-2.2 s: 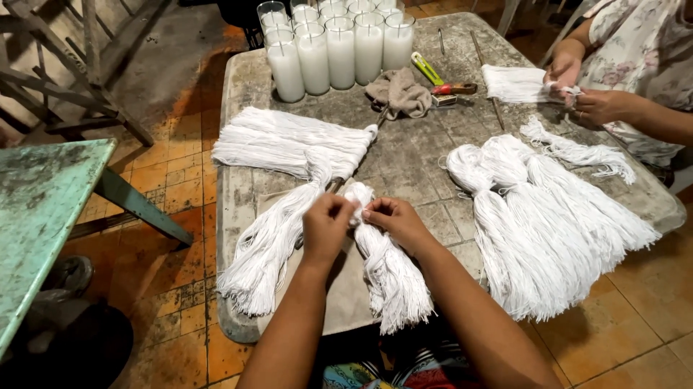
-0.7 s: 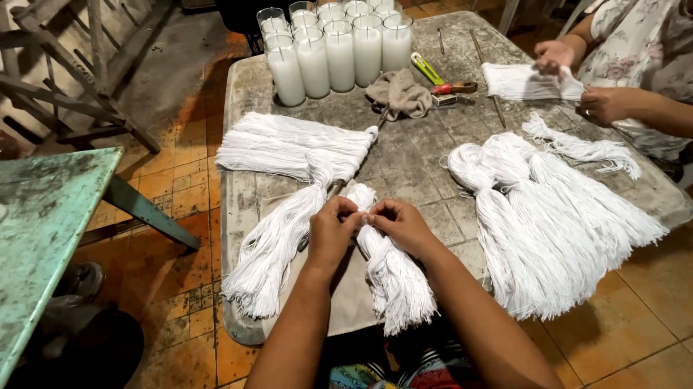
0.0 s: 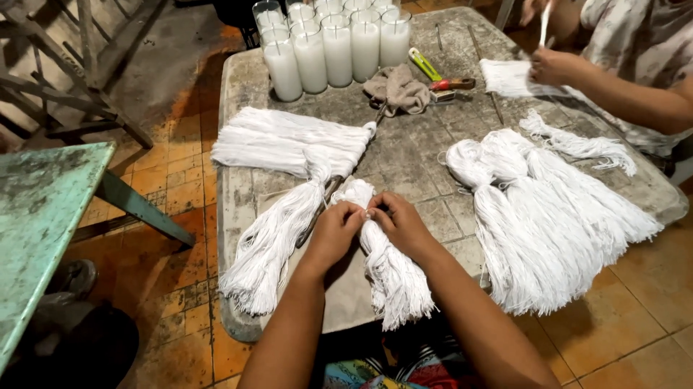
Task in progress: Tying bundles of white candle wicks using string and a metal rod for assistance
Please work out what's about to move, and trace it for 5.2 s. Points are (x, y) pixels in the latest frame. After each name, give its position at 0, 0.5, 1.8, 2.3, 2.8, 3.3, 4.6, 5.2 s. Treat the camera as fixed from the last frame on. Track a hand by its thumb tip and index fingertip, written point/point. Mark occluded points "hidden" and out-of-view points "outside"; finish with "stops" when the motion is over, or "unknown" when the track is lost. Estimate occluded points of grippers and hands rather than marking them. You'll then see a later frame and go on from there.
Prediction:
white wick bundle: (388, 257) (387, 258) (382, 255) (380, 257) (389, 236) outside (508, 222) (539, 215)
left hand: (365, 212)/(363, 215) (358, 211)/(361, 214) (347, 210)/(345, 213) (323, 188)/(326, 187) (376, 250)/(382, 194) (382, 241)/(391, 214) (379, 231)/(387, 213) (377, 231)/(384, 216)
right hand: (369, 210)/(369, 209) (360, 223)/(367, 216) (377, 208)/(380, 211) (348, 224)/(363, 216) (407, 188)/(393, 185) outside (504, 151)/(513, 152) (415, 167)/(435, 131)

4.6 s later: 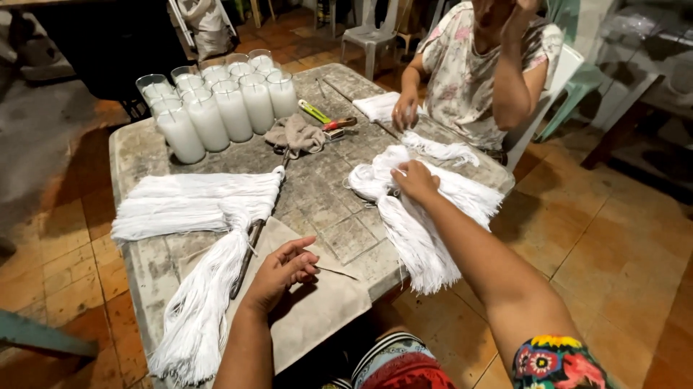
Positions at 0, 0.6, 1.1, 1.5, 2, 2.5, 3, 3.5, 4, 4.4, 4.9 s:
white wick bundle: (409, 221) (425, 207) stops
white wick bundle: (210, 290) (210, 290) (210, 290) (191, 296) (131, 287) (285, 249) (363, 261) (334, 266) stops
beige cloth mat: (303, 297) (303, 297) (294, 306) (287, 296) (274, 298) stops
white string piece: (334, 271) (332, 272) (299, 255) hidden hidden hidden hidden hidden hidden hidden (277, 263)
white string piece: (201, 251) (201, 251) (201, 251) hidden hidden hidden hidden hidden (302, 229) (294, 224) (306, 230)
left hand: (309, 256)/(312, 240) (308, 257)/(311, 243) (305, 257)/(305, 242) (246, 229)/(226, 209) (97, 254)/(6, 235) (266, 228)/(210, 194) (302, 230)/(259, 193) (283, 206)/(263, 192) (304, 227)/(302, 225) (265, 225)/(269, 226) (224, 224)/(217, 227)
right hand: (391, 169)/(398, 168) (325, 195)/(334, 163) (302, 235)/(299, 219) (285, 259)/(284, 245) (290, 229)/(293, 227) (277, 289)/(270, 260) (389, 293)/(346, 239) (297, 219)/(293, 242) (311, 212)/(306, 221) (313, 217)/(308, 220) (313, 231)/(302, 221)

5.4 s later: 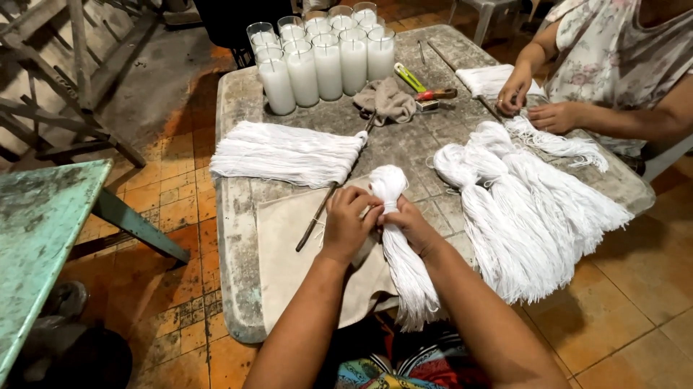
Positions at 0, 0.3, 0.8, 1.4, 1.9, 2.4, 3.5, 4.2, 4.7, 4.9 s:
white wick bundle: (403, 246) (402, 246) (404, 249) (402, 249) (435, 245) (437, 268) (405, 260) (385, 291) (387, 281) (388, 296)
white string piece: (383, 209) (379, 213) (368, 214) (370, 220) (404, 237) (380, 252) (358, 265) (362, 264) (364, 263) (366, 277)
left hand: (382, 207)/(378, 205) (378, 211)/(372, 207) (357, 229)/(357, 225) (367, 230)/(364, 226) (390, 231)/(390, 225) (368, 263)/(376, 262) (349, 304)/(356, 302) (349, 250)/(359, 245) (357, 278)/(365, 275) (354, 266)/(359, 271)
right hand: (380, 221)/(377, 199) (377, 220)/(375, 192) (377, 219)/(375, 206) (391, 216)/(372, 206) (423, 224)/(410, 206) (424, 235)/(401, 231) (375, 235)/(383, 216) (370, 272)/(370, 253) (375, 241)/(387, 225) (370, 256)/(367, 246)

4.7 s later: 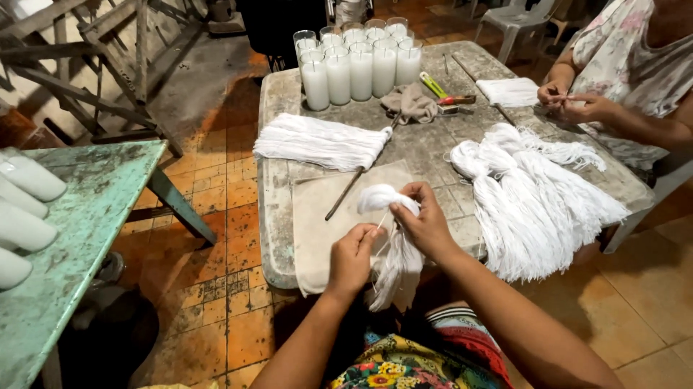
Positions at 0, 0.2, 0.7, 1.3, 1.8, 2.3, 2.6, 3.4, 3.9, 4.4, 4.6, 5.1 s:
white wick bundle: (401, 240) (401, 249) (401, 246) (409, 240) (402, 247) (407, 241) (411, 241) (384, 191) (395, 217) (397, 213) (399, 217) (403, 218)
white string piece: (382, 221) (384, 231) (395, 221) (395, 218) (407, 213) (403, 211) (420, 206) (402, 216) (392, 221) (398, 210) (407, 215) (412, 216)
left hand: (376, 231)/(383, 230) (376, 216)/(379, 223) (393, 239)/(385, 236) (381, 241)/(390, 244) (383, 244)/(388, 240) (396, 219)/(391, 222) (398, 246)/(404, 252) (377, 160)/(370, 173) (381, 209)/(382, 222) (400, 217)/(395, 191) (403, 224)/(405, 213) (404, 223)/(405, 220)
right hand: (393, 205)/(404, 194) (388, 219)/(385, 210) (396, 203)/(394, 201) (415, 194)/(411, 199) (406, 199)/(404, 206) (409, 204)/(406, 206) (425, 191)/(424, 198) (393, 181)/(392, 177) (399, 202)/(399, 206) (403, 207)/(402, 207) (405, 204)/(405, 202) (414, 195)/(421, 193)

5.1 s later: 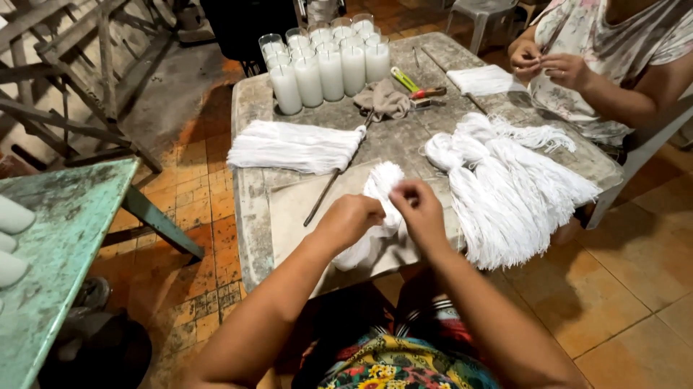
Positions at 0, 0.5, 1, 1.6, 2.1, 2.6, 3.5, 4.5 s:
white string piece: (388, 214) (373, 227) (372, 230) (373, 234) (374, 235) (373, 242) (374, 243) (363, 245)
left hand: (380, 221)/(382, 218) (373, 222)/(370, 215) (373, 223)/(369, 223) (371, 233)/(367, 231) (371, 234)/(371, 239) (367, 242)/(367, 246) (366, 243)/(367, 245) (352, 241)/(352, 239)
right hand: (388, 192)/(395, 189) (372, 235)/(377, 230) (373, 236)/(377, 234) (374, 234)/(377, 234) (377, 237)/(378, 234) (373, 245)/(373, 243) (377, 241)/(380, 251) (400, 230)/(399, 234)

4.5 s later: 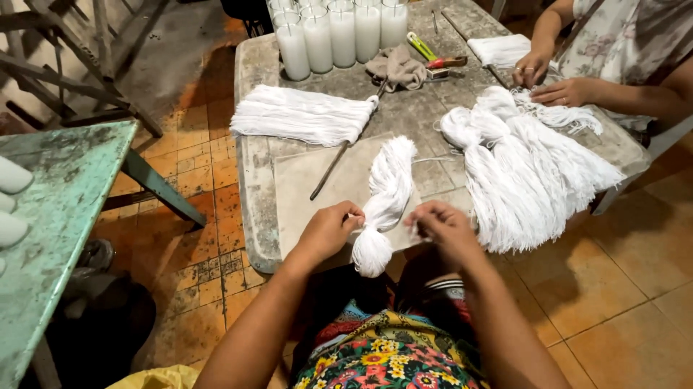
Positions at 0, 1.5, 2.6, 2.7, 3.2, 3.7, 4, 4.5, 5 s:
white string piece: (374, 226) (350, 217) (368, 218) (369, 218) (363, 222) (366, 216) (359, 223) (357, 221) (365, 224)
left hand: (362, 220)/(362, 218) (321, 211)/(323, 209) (368, 224)/(366, 220) (365, 223)/(363, 219) (355, 222)/(355, 218) (365, 220)/(365, 217) (356, 215)/(356, 215) (350, 224)/(348, 219) (362, 228)/(362, 223)
right hand: (415, 212)/(414, 216) (367, 222)/(370, 218) (366, 217)/(368, 217) (373, 214)/(369, 212) (370, 215)/(371, 213) (368, 217)/(368, 213) (362, 228)/(364, 219) (360, 224)/(363, 219) (366, 220)/(368, 217)

